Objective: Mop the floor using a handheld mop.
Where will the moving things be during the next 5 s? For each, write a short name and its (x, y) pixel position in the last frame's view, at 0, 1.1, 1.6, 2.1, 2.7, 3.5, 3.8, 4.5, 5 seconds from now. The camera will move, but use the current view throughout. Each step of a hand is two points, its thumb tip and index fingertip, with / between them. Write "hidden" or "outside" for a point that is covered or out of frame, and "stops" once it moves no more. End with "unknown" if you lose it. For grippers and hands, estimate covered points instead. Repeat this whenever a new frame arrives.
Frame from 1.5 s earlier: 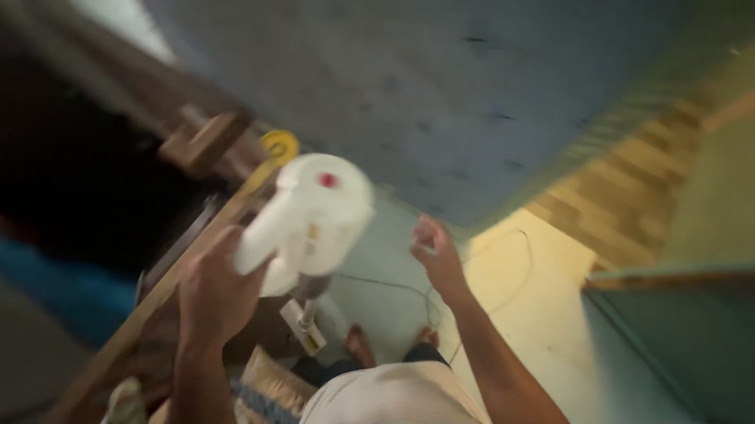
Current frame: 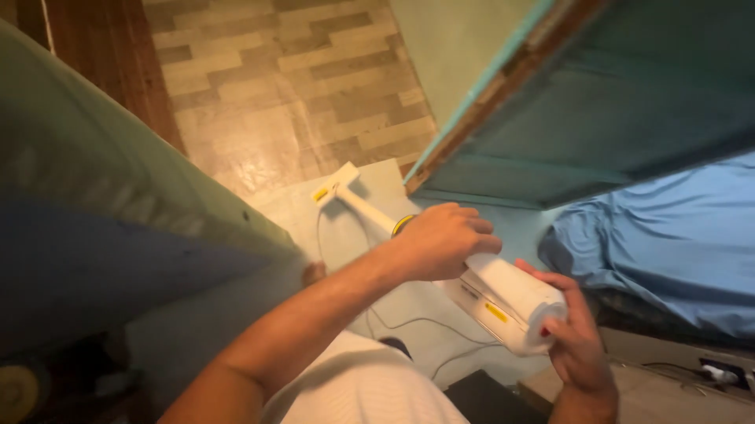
white corded stick mop/vacuum: (419, 239) (325, 86) (262, 28) outside outside outside outside outside outside
left hand: (464, 264)/(488, 256) (351, 115)/(349, 81) (301, 45)/(286, 16) outside outside outside outside outside outside
right hand: (548, 318)/(537, 274) (362, 99)/(361, 92) (296, 14)/(305, 18) outside outside outside outside outside outside

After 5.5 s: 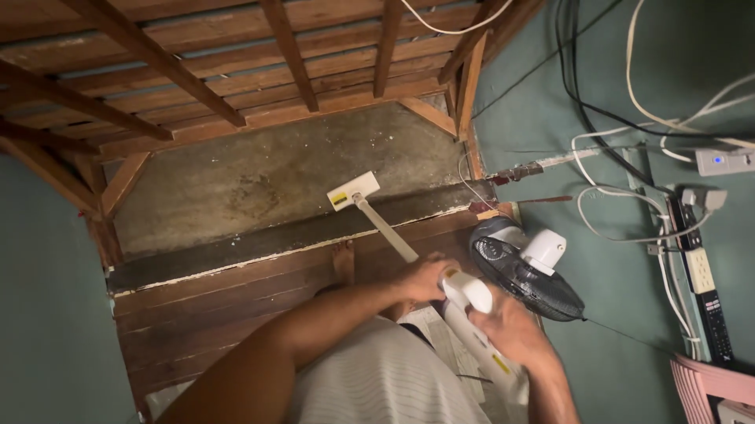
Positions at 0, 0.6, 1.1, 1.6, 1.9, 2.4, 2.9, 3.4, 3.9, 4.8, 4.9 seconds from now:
white corded stick mop/vacuum: (434, 280) (380, 241) (323, 213) (218, 197) (265, 178) (423, 133) (279, 156) (180, 234) (257, 207) (359, 280) (355, 278)
left hand: (445, 299)/(459, 264) (397, 258)/(401, 235) (341, 222)/(344, 217) (249, 233)/(218, 211) (298, 209)/(269, 183) (465, 134)/(442, 109) (319, 167)/(295, 150) (226, 235)/(203, 215) (283, 232)/(280, 207) (390, 293)/(381, 270) (392, 289)/(384, 270)
right hand: (472, 316)/(472, 295) (410, 271)/(411, 254) (353, 258)/(348, 238) (255, 231)/(242, 211) (300, 194)/(288, 167) (471, 134)/(460, 118) (323, 166)/(310, 155) (221, 237)/(209, 230) (278, 233)/(280, 218) (407, 322)/(398, 304) (411, 325)/(399, 309)

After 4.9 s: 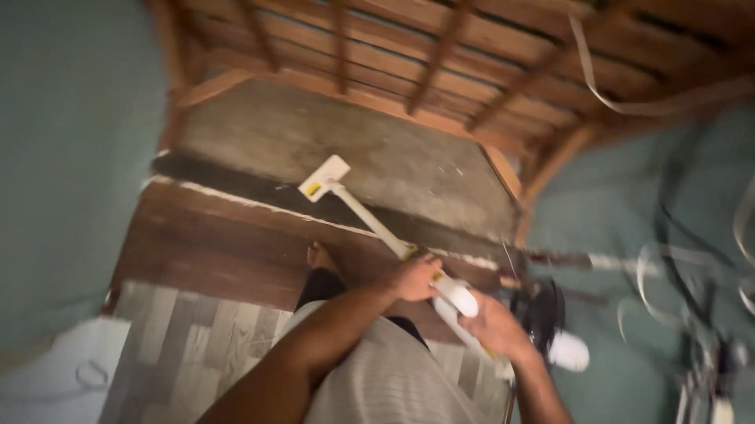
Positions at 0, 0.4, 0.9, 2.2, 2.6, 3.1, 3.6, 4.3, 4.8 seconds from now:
white corded stick mop/vacuum: (418, 263) (329, 212) (277, 226) (193, 269) (152, 299) (141, 320) (133, 310) outside outside
left hand: (439, 291)/(438, 271) (348, 224)/(351, 216) (310, 221)/(301, 205) (212, 247)/(179, 242) (174, 273)/(148, 270) (147, 279)/(122, 293) (125, 267)/(112, 286) (225, 414)/outside outside
right hand: (463, 326)/(455, 307) (358, 248)/(350, 236) (324, 222)/(317, 206) (213, 223)/(214, 216) (182, 256)/(171, 248) (120, 254)/(111, 258) (76, 243)/(65, 266) (205, 414)/(198, 418) outside

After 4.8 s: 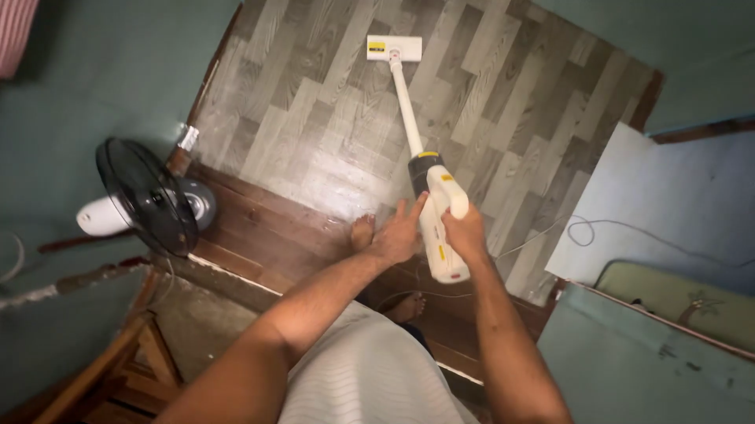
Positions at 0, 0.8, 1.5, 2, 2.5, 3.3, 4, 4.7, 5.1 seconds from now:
white corded stick mop/vacuum: (427, 173) (514, 357) (285, 235) (297, 225) (278, 215) (341, 228) (271, 134) (298, 60) (298, 18)
left hand: (419, 240)/(425, 193) (538, 404)/(547, 373) (311, 251)/(307, 225) (328, 249)/(329, 221) (300, 246)/(295, 211) (374, 251)/(374, 227) (287, 171)/(296, 143) (306, 95)/(314, 66) (318, 67)/(324, 48)
right hand: (446, 213)/(446, 207) outside (328, 276)/(324, 255) (343, 275)/(337, 246) (313, 264)/(312, 242) (388, 275)/(385, 252) (281, 188)/(285, 164) (360, 69)/(363, 68) (364, 25)/(367, 22)

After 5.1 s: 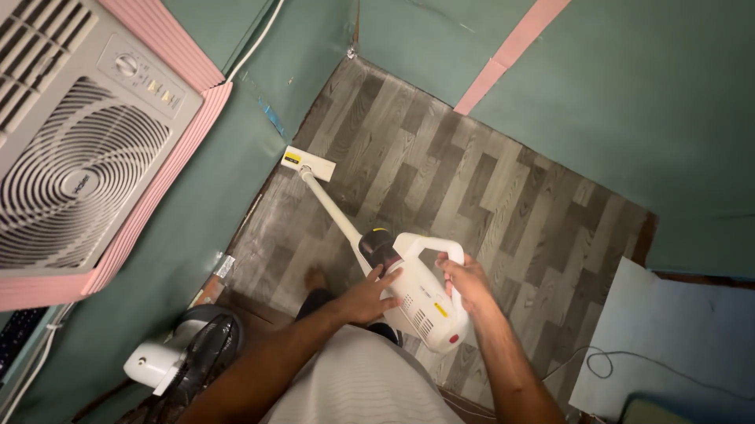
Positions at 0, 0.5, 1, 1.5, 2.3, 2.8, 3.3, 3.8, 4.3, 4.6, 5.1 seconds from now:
white corded stick mop/vacuum: (380, 250) (373, 217) (379, 136) (379, 220) (395, 364) (381, 198) (393, 179) (395, 414) (400, 404) (426, 263) (464, 221)
left hand: (401, 302)/(398, 270) (391, 275)/(393, 245) (385, 194)/(387, 168) (363, 249)/(360, 225) (397, 369)/(406, 352) (365, 252)/(374, 229) (366, 227)/(372, 207) outside/(423, 418) outside/(414, 415) (412, 302)/(433, 271) (429, 249)/(450, 223)
right hand: (439, 264)/(440, 258) (435, 246)/(434, 240) (412, 164)/(416, 158) (411, 261)/(410, 258) outside/(442, 413) (412, 224)/(407, 229) (396, 194)/(398, 206) outside outside (439, 298)/(436, 303) (455, 244)/(461, 252)

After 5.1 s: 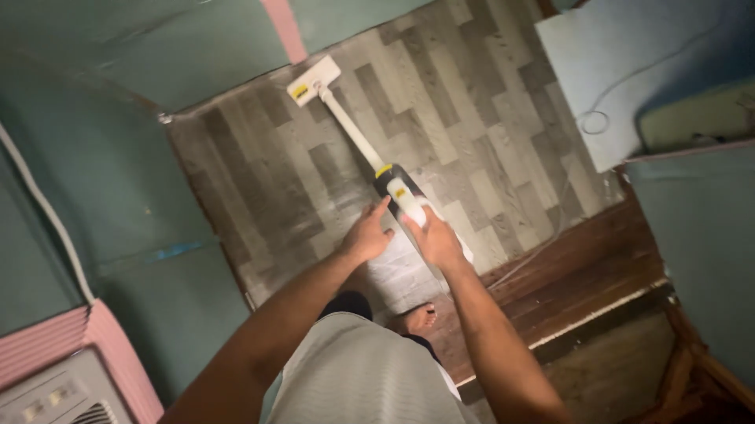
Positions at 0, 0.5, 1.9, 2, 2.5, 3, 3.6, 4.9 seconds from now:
white corded stick mop/vacuum: (392, 184) (562, 362) (467, 130) (487, 146) (630, 342) (612, 309) (529, 99) (714, 290)
left hand: (393, 230)/(385, 192) (581, 404)/(595, 379) (461, 166)/(471, 135) (479, 178)/(492, 149) (642, 376)/(649, 340) (625, 345)/(631, 306) (511, 142)/(522, 120) (727, 327)/(722, 295)
right hand: (404, 218)/(416, 210) outside/(612, 410) (482, 155)/(488, 158) (504, 175)/(510, 176) (710, 390)/(692, 393) (687, 353)/(677, 353) (557, 111)/(554, 121) outside

